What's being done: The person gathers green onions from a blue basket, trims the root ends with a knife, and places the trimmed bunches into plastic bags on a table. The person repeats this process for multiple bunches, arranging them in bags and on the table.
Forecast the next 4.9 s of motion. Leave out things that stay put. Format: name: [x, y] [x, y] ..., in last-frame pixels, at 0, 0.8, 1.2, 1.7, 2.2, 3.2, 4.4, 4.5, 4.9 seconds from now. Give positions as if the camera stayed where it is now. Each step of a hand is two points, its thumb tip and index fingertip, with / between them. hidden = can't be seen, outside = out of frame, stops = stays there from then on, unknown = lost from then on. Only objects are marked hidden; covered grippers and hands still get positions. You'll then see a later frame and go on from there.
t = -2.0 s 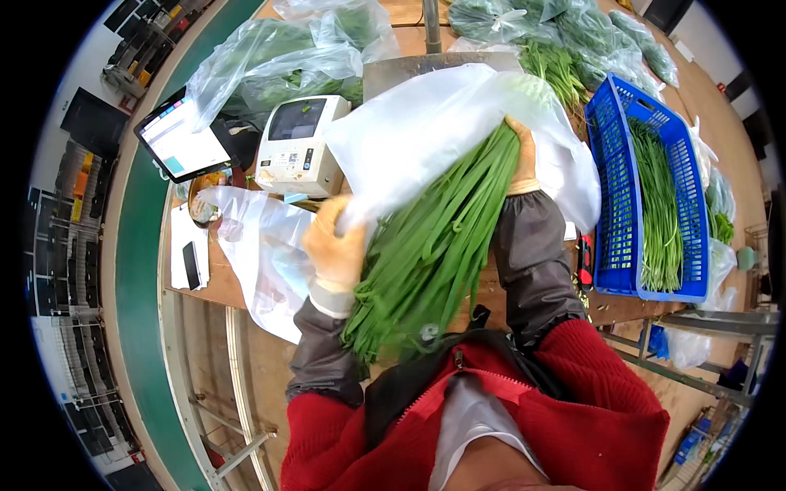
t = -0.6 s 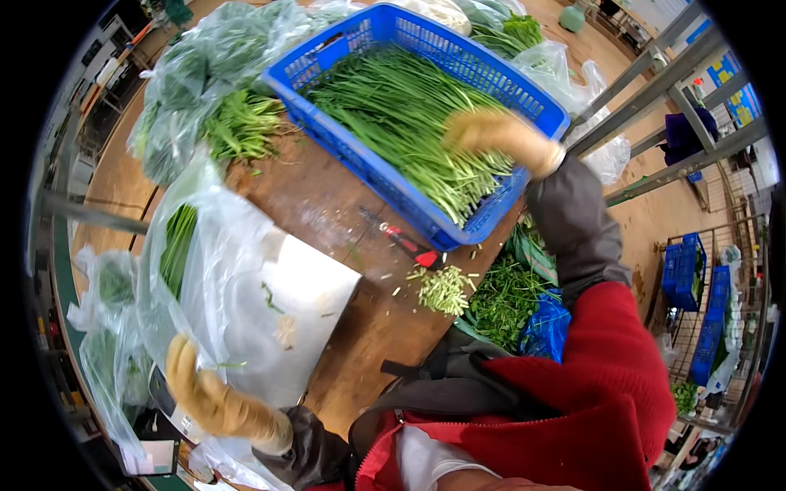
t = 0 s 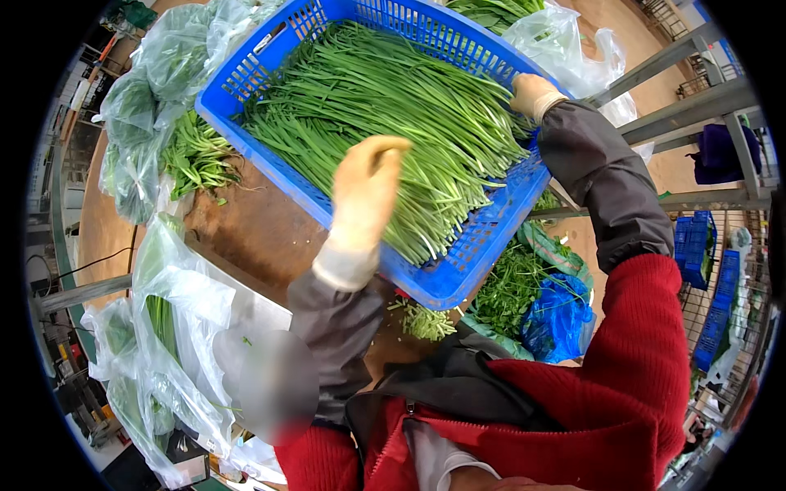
bunch of green onions: hidden hidden hidden [417, 86] [424, 73] hidden [215, 372] [220, 375] [233, 392]
left hand: [392, 153]/[398, 146] [458, 170]/[462, 164] [452, 146]/[465, 149] [464, 159]/[479, 140] [499, 147]/[523, 127] [480, 135]/[481, 114] [252, 391]/[259, 367] [292, 407]/[297, 383] [307, 400]/[306, 377]
right hand: [515, 102]/[517, 95] [485, 144]/[502, 131] [484, 128]/[488, 131] [487, 140]/[497, 139] [506, 110]/[514, 106] unknown

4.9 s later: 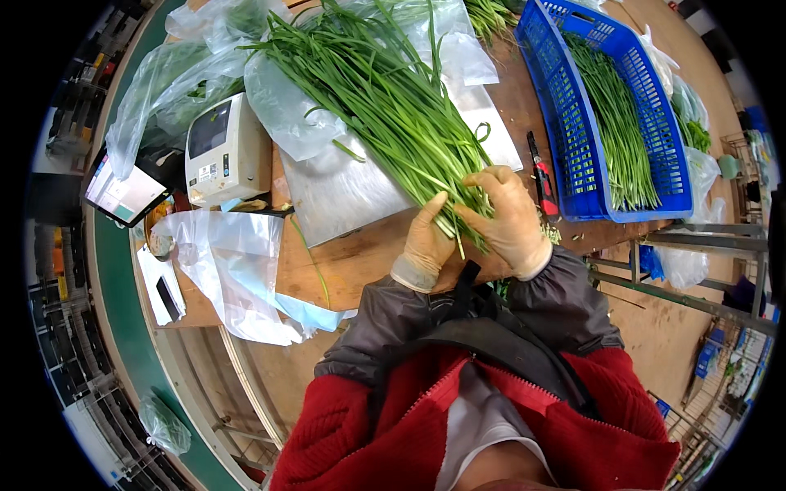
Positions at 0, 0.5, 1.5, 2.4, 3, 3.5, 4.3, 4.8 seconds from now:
bunch of green onions: [387, 117] [394, 121] [394, 128] [399, 136] stops
left hand: [441, 195]/[451, 182] [436, 205]/[454, 187] [453, 234]/[454, 217] [457, 227]/[456, 210] [452, 222]/[454, 211] [456, 227]/[455, 214] [436, 233]/[447, 208] [438, 235]/[451, 213]
right hand: [464, 203]/[470, 183] [451, 241]/[463, 216] [476, 226]/[483, 219] [479, 248]/[484, 243] [477, 218]/[484, 212] [465, 259]/[467, 225] [471, 252]/[472, 250] [467, 237]/[472, 217]

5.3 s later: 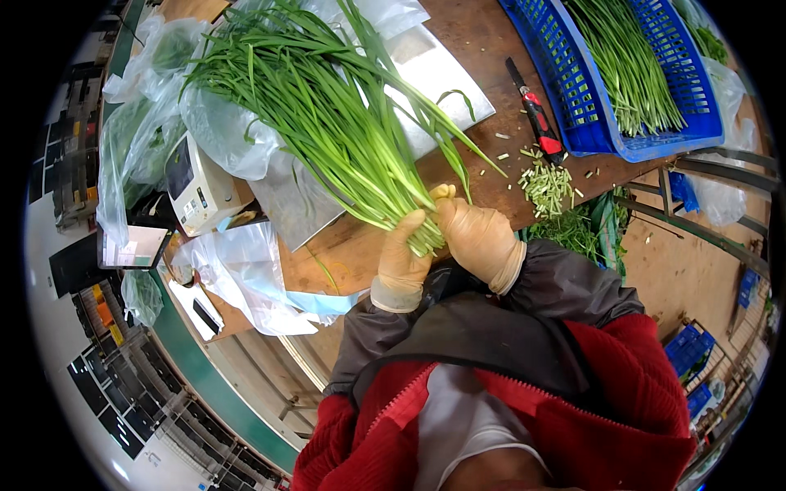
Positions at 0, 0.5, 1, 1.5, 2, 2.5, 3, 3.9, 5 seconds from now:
bunch of green onions: [334, 125] [329, 122] [326, 126] [326, 128] [323, 117] [325, 120] [307, 94] [198, 373] [418, 228]
red and black knife: [534, 112] [534, 112] [534, 112] [534, 112] [534, 112] [534, 112] [534, 112] [534, 112] [570, 195]
left hand: [423, 216]/[430, 188] [410, 218]/[414, 188] [398, 225]/[410, 186] [417, 222]/[434, 197] [426, 226]/[428, 198] [416, 238]/[422, 210] [379, 244]/[394, 236] [137, 354]/[132, 329] [502, 212]/[493, 202]
right hand: [447, 221]/[443, 203] [462, 203]/[469, 202] [456, 192]/[455, 195] [428, 217]/[443, 218] [330, 111]/[317, 101] unknown

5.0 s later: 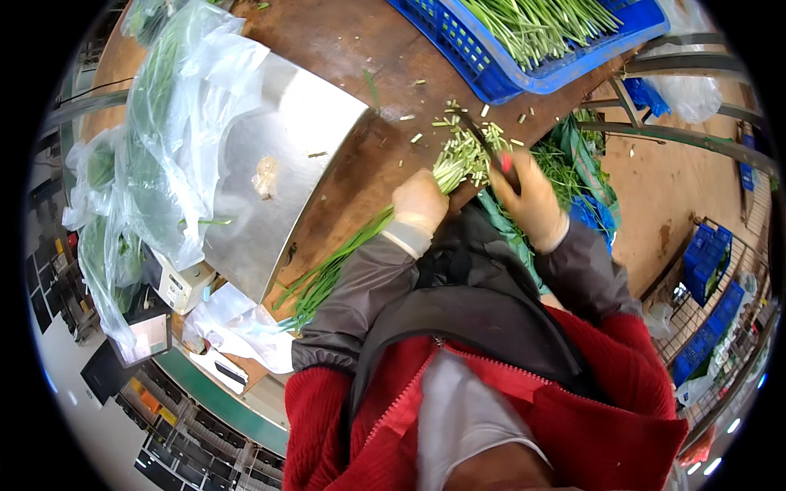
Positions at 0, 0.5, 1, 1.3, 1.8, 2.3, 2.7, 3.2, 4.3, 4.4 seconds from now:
translucent plastic bag: [178, 129] [178, 129] [178, 129] [178, 129] [187, 135] [153, 165] [148, 157] [135, 182] [147, 159] [125, 172]
bunch of green onions: [362, 239] [352, 241] [393, 249] [339, 244] [311, 219] [221, 233] [227, 205] [156, 153] [84, 231] [86, 264]
red and black knife: [494, 153] [469, 189] [497, 189] [401, 97] stops
left hand: [441, 192]/[429, 185] [434, 188]/[424, 183] [421, 216]/[418, 207] [348, 188]/[342, 178] [161, 249]/[160, 251] [135, 296]/[123, 282] [137, 307]/[128, 285] [111, 344]/[97, 316] [84, 344]/[74, 313] [75, 357]/[62, 321]
right hand: [492, 177]/[502, 158] [465, 202]/[475, 191] [495, 205]/[507, 190] [362, 271]/[339, 173] [282, 230]/[273, 199] [122, 190]/[132, 205] [134, 138]/[139, 158] [119, 81]/[125, 82] unknown

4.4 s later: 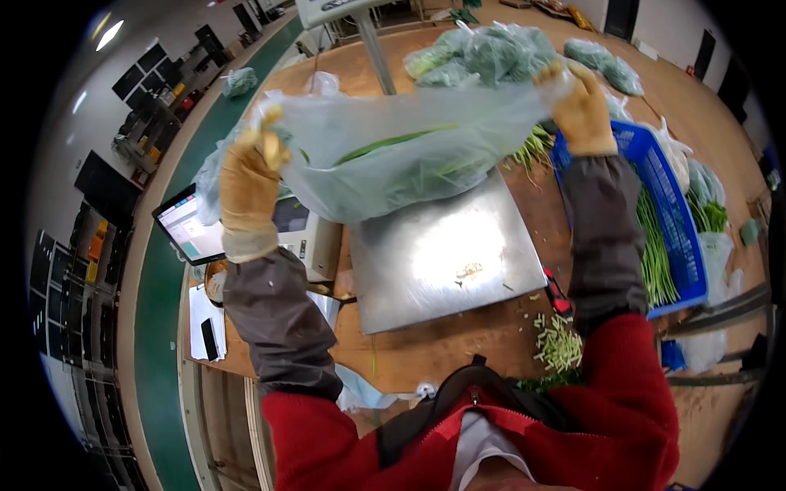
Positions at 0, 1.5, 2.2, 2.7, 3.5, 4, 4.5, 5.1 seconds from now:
translucent plastic bag: [399, 153] [438, 242] [580, 128] hidden hidden hidden hidden hidden
bunch of green onions: [399, 160] [463, 254] [607, 159] hidden hidden hidden hidden hidden
translucent plastic bag: [322, 309] [322, 309] [322, 309] [281, 331] [287, 331] [329, 340] [401, 231] [337, 119]
left hand: [275, 141]/[293, 117] [422, 259]/[429, 261] [277, 291]/[273, 272] [281, 377]/[269, 374] [300, 370]/[290, 344] [291, 350]/[284, 326] [261, 293]/[245, 276] [244, 210]/[235, 169]
right hand: [567, 79]/[548, 70] [488, 173]/[485, 174] [592, 102]/[588, 99] [527, 96]/[522, 83] [268, 306]/[273, 308] [316, 303]/[325, 305] [511, 167]/[506, 166] [508, 128]/[510, 96]

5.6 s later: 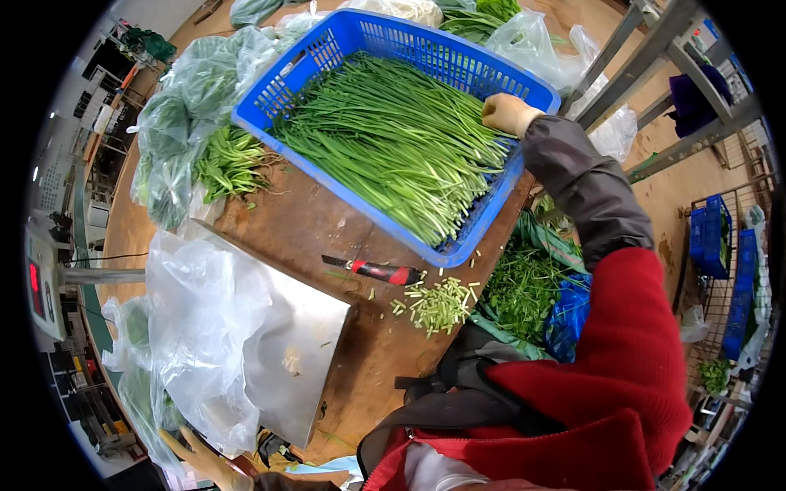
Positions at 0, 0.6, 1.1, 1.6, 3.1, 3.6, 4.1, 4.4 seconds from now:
bunch of green onions: hidden [405, 118] [397, 118] [406, 102] [372, 4] hidden [184, 399] [249, 377]
left hand: [182, 431]/[160, 433] [446, 191]/[444, 194] [450, 192]/[450, 192] [441, 188]/[442, 189] [463, 177]/[452, 161] [457, 71]/[448, 39] [294, 399]/[272, 359] [319, 401]/[313, 381]
right hand: [483, 124]/[484, 115] [464, 122]/[490, 122] [455, 165]/[470, 161] [469, 143]/[474, 142] outside unknown

